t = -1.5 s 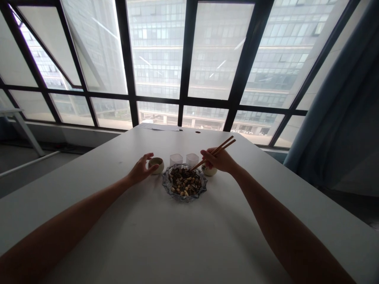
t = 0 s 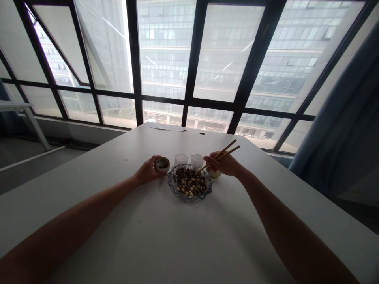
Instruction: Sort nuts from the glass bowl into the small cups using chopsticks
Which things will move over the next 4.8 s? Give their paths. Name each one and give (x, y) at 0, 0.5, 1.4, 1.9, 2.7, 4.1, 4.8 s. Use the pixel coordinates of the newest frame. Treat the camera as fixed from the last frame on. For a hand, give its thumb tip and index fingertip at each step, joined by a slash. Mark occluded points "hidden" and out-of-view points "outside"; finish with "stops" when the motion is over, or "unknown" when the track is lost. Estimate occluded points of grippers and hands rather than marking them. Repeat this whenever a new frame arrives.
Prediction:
pair of wooden chopsticks: (218, 157) (218, 156) (220, 154) (218, 155) (216, 153) (201, 158) (207, 153)
right hand: (203, 158)/(209, 168) (203, 152)/(208, 163) (208, 148)/(211, 160) (205, 149)/(208, 160) (206, 143)/(204, 154) (187, 156)/(193, 166) (195, 146)/(194, 158)

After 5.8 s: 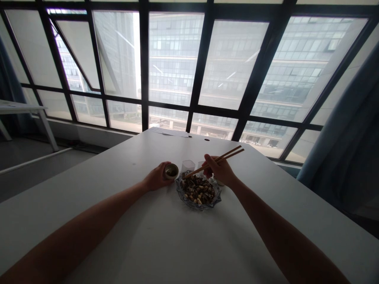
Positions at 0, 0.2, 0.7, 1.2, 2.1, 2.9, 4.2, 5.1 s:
pair of wooden chopsticks: (214, 162) (212, 163) (211, 164) (212, 166) (212, 168) (219, 165) (219, 164) (224, 158)
right hand: (204, 155)/(203, 167) (203, 155)/(201, 167) (201, 158)/(197, 167) (195, 166)/(200, 177) (196, 167)/(203, 177) (203, 165)/(214, 177) (206, 158)/(211, 171) (215, 145)/(214, 161)

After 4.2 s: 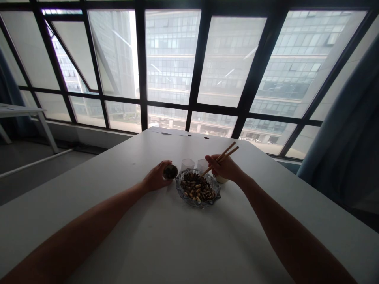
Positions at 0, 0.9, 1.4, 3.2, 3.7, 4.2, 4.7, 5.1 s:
pair of wooden chopsticks: (218, 162) (222, 156) (207, 162) (230, 182) (232, 176) (232, 178) (231, 187) (225, 180)
left hand: (171, 179)/(171, 164) (171, 180)/(172, 164) (172, 181)/(172, 163) (190, 168)/(189, 158) (185, 165)/(192, 154) (186, 166)/(193, 157) stops
right hand: (205, 156)/(210, 169) (213, 143)/(213, 159) (194, 155)/(195, 166) (216, 173)/(214, 183) (226, 166)/(218, 176) (227, 166)/(218, 176) (217, 181)/(212, 180) (210, 174)/(208, 173)

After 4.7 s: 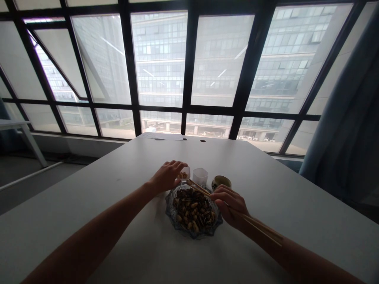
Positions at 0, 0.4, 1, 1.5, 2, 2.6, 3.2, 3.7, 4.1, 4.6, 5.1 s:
pair of wooden chopsticks: (234, 211) (225, 199) (233, 192) (223, 197) (220, 212) (223, 201) (229, 204) (224, 204) stops
left hand: (179, 179)/(187, 168) (178, 180)/(189, 170) (181, 179)/(184, 169) (174, 176)/(173, 167) (162, 187)/(157, 173) (164, 195)/(160, 177) stops
right hand: (215, 201)/(209, 201) (206, 192)/(203, 190) (220, 180)/(214, 191) (204, 190)/(206, 202) (199, 202)/(205, 210) (205, 189)/(206, 201) (212, 191)/(208, 203) (206, 194)/(206, 204) (199, 196)/(201, 204) (198, 197)/(202, 205) (201, 197)/(202, 206)

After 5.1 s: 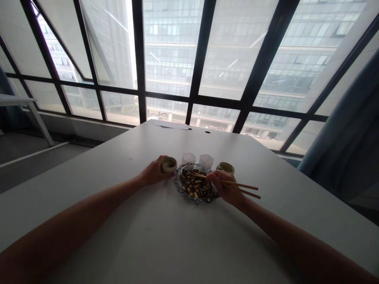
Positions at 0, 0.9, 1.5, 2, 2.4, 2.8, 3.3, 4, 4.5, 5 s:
pair of wooden chopsticks: (227, 183) (219, 182) (219, 184) (231, 176) (233, 175) (230, 185) (236, 174) (232, 176) (241, 167) (240, 171)
green ceramic cup: (169, 165) (169, 162) (169, 164) (167, 162) (165, 160) stops
left hand: (173, 174)/(170, 159) (171, 174)/(171, 159) (171, 174)/(170, 159) (169, 172)/(166, 157) (170, 170)/(165, 155) (171, 167)/(164, 155) (190, 162)/(187, 149) (191, 162)/(195, 148) (192, 161)/(190, 150) (182, 157)/(178, 149)
right hand: (209, 175)/(208, 184) (205, 176)/(202, 181) (204, 176)/(201, 179) (222, 166)/(214, 170) (225, 166)/(218, 170) (219, 173)/(212, 177) (229, 162)/(221, 168) (220, 168)/(213, 169) (227, 158)/(220, 168) (221, 166)/(228, 179)

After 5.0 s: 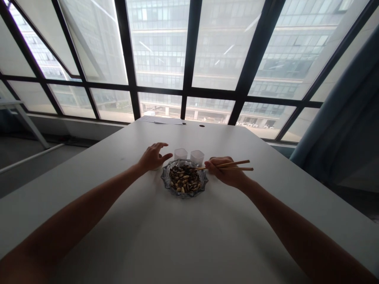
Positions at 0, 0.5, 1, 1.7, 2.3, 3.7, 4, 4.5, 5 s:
pair of wooden chopsticks: (224, 166) (220, 169) (223, 167) (224, 165) (219, 170) (241, 154) (264, 147) (271, 145) (251, 151)
green ceramic cup: (152, 157) (152, 157) (157, 162) stops
green ceramic cup: (213, 163) (213, 163) (213, 163) (213, 163) (213, 163) (213, 163) (213, 163) (223, 166) (220, 166)
left hand: (172, 155)/(168, 147) (163, 163)/(154, 150) (163, 168)/(156, 152) (163, 169)/(159, 155) (163, 169)/(159, 155) (196, 158)/(195, 145) (215, 173)/(215, 152) (214, 175)/(224, 160) (215, 175)/(218, 161)
right hand: (205, 163)/(214, 175) (202, 166)/(210, 176) (204, 164)/(207, 173) (207, 160)/(207, 168) (202, 166)/(204, 175) (222, 152)/(220, 162) (243, 144)/(238, 155) (247, 144)/(245, 156) (230, 151)/(235, 162)

